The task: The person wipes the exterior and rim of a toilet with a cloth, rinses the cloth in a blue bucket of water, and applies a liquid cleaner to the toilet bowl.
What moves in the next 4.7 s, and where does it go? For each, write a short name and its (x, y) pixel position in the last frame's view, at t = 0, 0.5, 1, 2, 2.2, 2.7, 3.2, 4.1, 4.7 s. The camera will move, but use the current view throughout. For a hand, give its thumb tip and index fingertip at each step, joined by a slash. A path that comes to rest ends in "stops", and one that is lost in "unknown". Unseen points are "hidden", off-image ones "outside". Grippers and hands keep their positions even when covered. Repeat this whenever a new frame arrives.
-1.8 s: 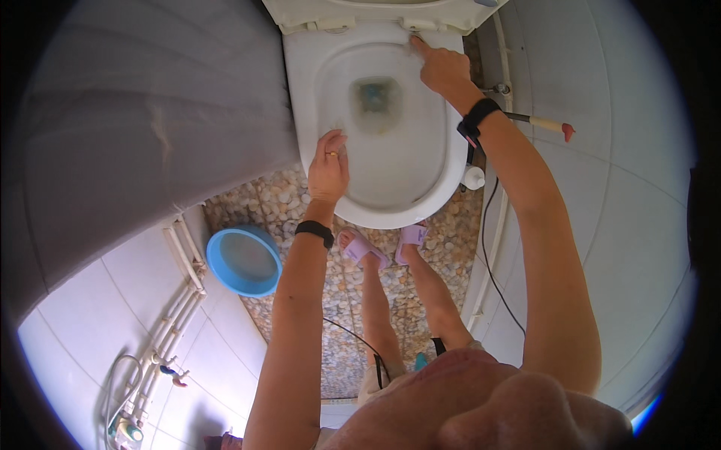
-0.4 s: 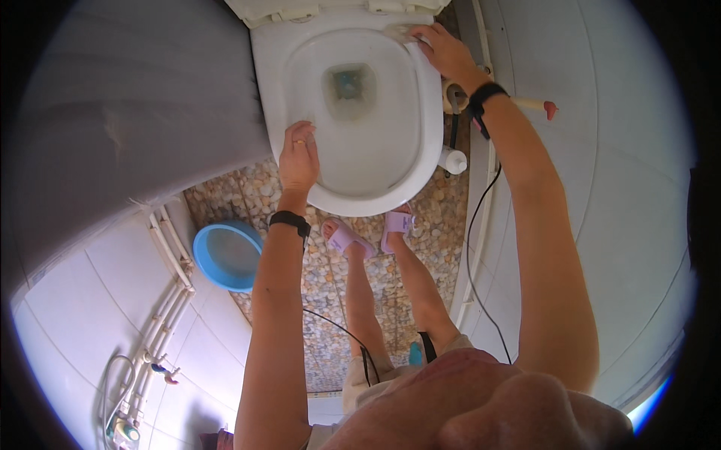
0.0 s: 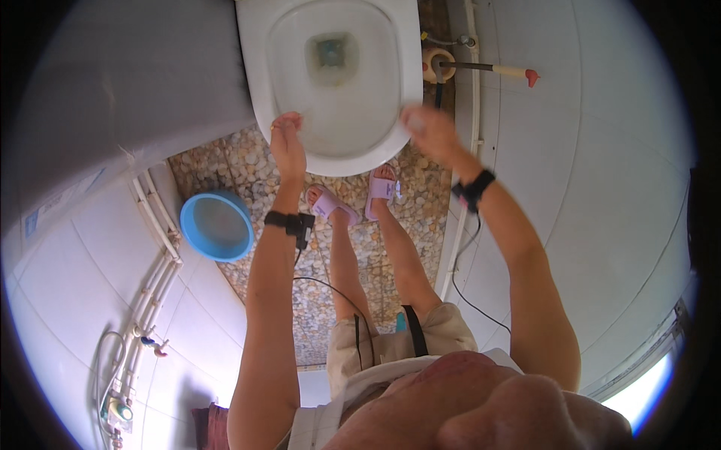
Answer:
white cleaning cloth: (410, 119) (412, 99) (392, 152) (331, 183) (360, 200) (278, 320) (272, 402) (286, 436) (293, 434)
thin translucent scrap: hidden hidden hidden (243, 212) (227, 258) (249, 413) (334, 437) (349, 443) hidden
left hand: (288, 121)/(295, 119) (295, 149)/(290, 146) (297, 148)/(292, 146) (227, 232)/(231, 220) (205, 273)/(207, 255) (254, 423)/(240, 406) (342, 441)/(338, 438) (356, 447)/(353, 444) (341, 434)/(338, 434)
right hand: (407, 123)/(407, 119) (415, 86)/(420, 80) (383, 147)/(386, 145) (330, 183)/(330, 181) (352, 196)/(347, 188) (289, 320)/(276, 321) (270, 403)/(270, 402) (283, 437)/(285, 437) (292, 436)/(291, 434)

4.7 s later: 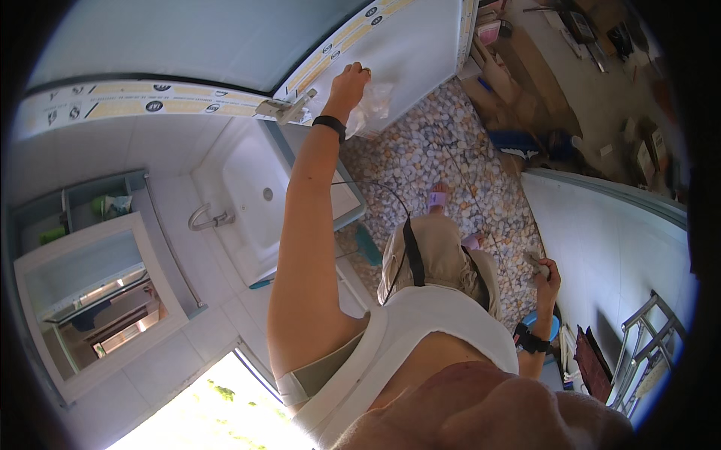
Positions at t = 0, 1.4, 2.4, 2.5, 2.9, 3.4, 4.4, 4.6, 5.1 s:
white cleaning cloth: (537, 267) (524, 286) (504, 318) (505, 320) (492, 347) (490, 346) (496, 328) (493, 339) (493, 370)
left hand: (358, 81)/(365, 79) (362, 98)/(348, 103) (379, 114)/(368, 117) (368, 121)/(363, 110) (373, 88)/(364, 85) (326, 101)/(326, 93) (317, 110)/(316, 107) (346, 100)/(338, 94) (517, 251)/(521, 244)
right hand: (540, 275)/(539, 263) (516, 296)/(521, 285) (497, 322)/(505, 314) (496, 325)/(505, 318) (486, 350)/(493, 345) (490, 348)/(496, 344) (495, 332)/(502, 324) (491, 345)/(499, 338) (492, 373)/(498, 369)

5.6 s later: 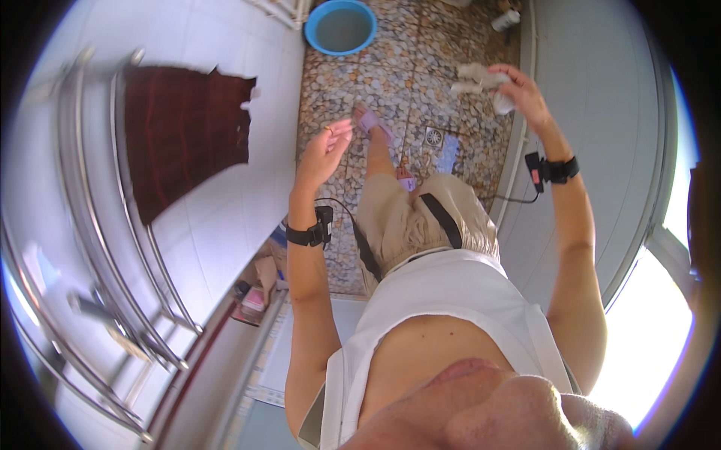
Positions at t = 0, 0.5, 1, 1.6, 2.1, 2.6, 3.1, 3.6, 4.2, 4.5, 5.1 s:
white cleaning cloth: (484, 87) (437, 11) (371, 14) (339, 36) (329, 42) (344, 49) (338, 49) (340, 50) (335, 53) (342, 41) (332, 54)
left hand: (347, 135)/(349, 123) (375, 13)/(383, 30) (375, 13)/(369, 13) (336, 36)/(326, 40) (329, 40)/(327, 49) (330, 45)/(340, 51) (330, 43)/(335, 43) (327, 46)/(334, 53) (331, 45)/(337, 44) (324, 45)/(330, 49) (324, 47)/(333, 44)
right hand: (501, 87)/(488, 71) (449, 13)/(435, 1) (380, 16)/(378, 10) (353, 29)/(352, 26) (341, 45)/(335, 41) (338, 41)/(339, 41) (334, 39)/(337, 41) (343, 43)/(344, 40) (326, 40)/(329, 42) (346, 32)/(347, 30) (319, 45)/(318, 49)

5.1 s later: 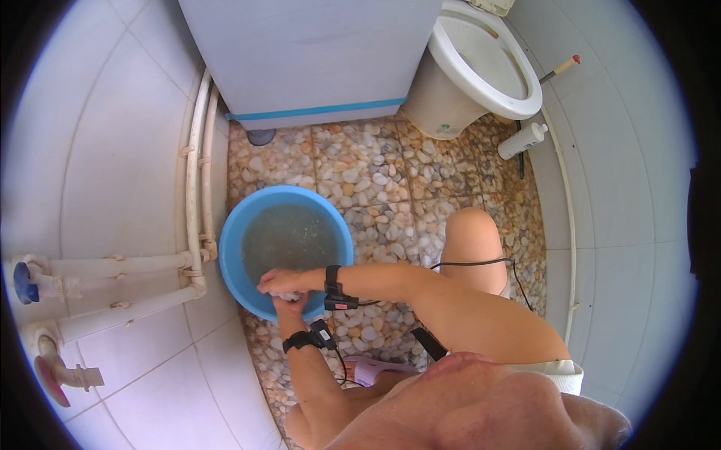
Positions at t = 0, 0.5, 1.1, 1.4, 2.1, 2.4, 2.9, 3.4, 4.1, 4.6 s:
white cleaning cloth: (287, 295) (288, 253) (296, 258) (296, 267) (302, 261) (302, 266) (285, 273) (301, 266) (285, 247) (287, 258)
left hand: (270, 279)/(284, 269) (261, 267)/(268, 265) (289, 259)/(292, 264) (274, 264)/(280, 273) (283, 259)/(276, 266) (271, 264)/(269, 271) (271, 261)/(283, 255) (283, 267)/(290, 262) (273, 257)/(284, 246) (275, 264)/(287, 258)
right hand: (260, 289)/(262, 291) (305, 227)/(307, 220) (294, 253)/(293, 244) (305, 252)/(304, 247) (298, 252)/(300, 250) (307, 257)/(309, 248) (278, 279)/(281, 279) (296, 251)/(299, 247) (279, 265)/(280, 261) (279, 274)/(274, 277)

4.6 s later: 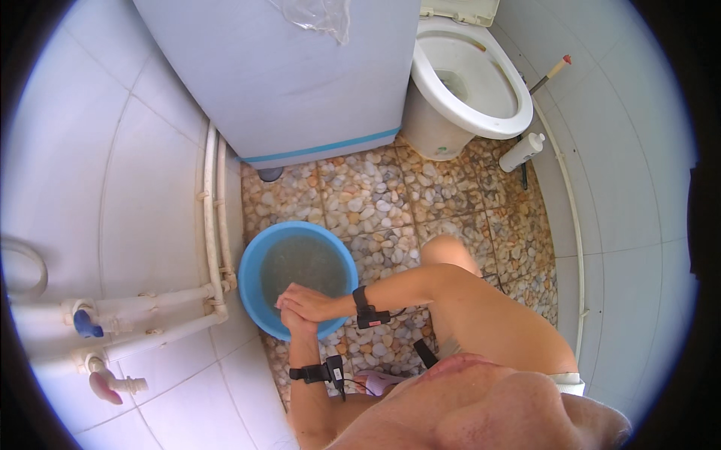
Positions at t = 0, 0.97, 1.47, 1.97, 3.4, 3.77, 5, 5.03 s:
white cleaning cloth: (292, 289) (296, 312) (293, 311) (291, 310) hidden hidden hidden hidden
left hand: (282, 295)/(292, 289) (281, 310)/(299, 296) (278, 306)/(285, 289) (282, 312)/(294, 301) unknown
right hand: (284, 304)/(281, 307) (285, 288)/(290, 299) (281, 308)/(272, 306) (293, 314)/(283, 299) unknown

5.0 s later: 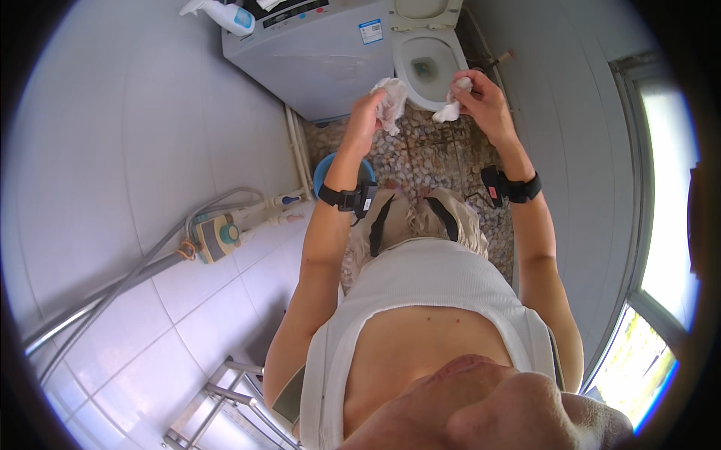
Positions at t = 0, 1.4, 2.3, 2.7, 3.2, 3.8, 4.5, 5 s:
white cleaning cloth: (391, 103) (441, 131) (446, 131) (447, 125) (465, 135) (466, 118) (411, 93) (412, 112)
white toilet seat: (425, 10) (425, 10) (425, 10) (425, 10) (425, 10) (425, 10) (425, 10) outside
left hand: (380, 93)/(392, 96) (431, 123)/(432, 122) (430, 123)/(435, 125) (422, 102)/(429, 100) (453, 116)/(447, 124) (433, 98)/(458, 99) (406, 85)/(405, 89) (410, 106)/(407, 108)
right hand: (454, 93)/(449, 81) (476, 131)/(470, 127) (457, 157)/(456, 131) (488, 148)/(486, 140) (482, 132)/(479, 119) (480, 93)/(467, 91) (434, 73)/(430, 66) outside

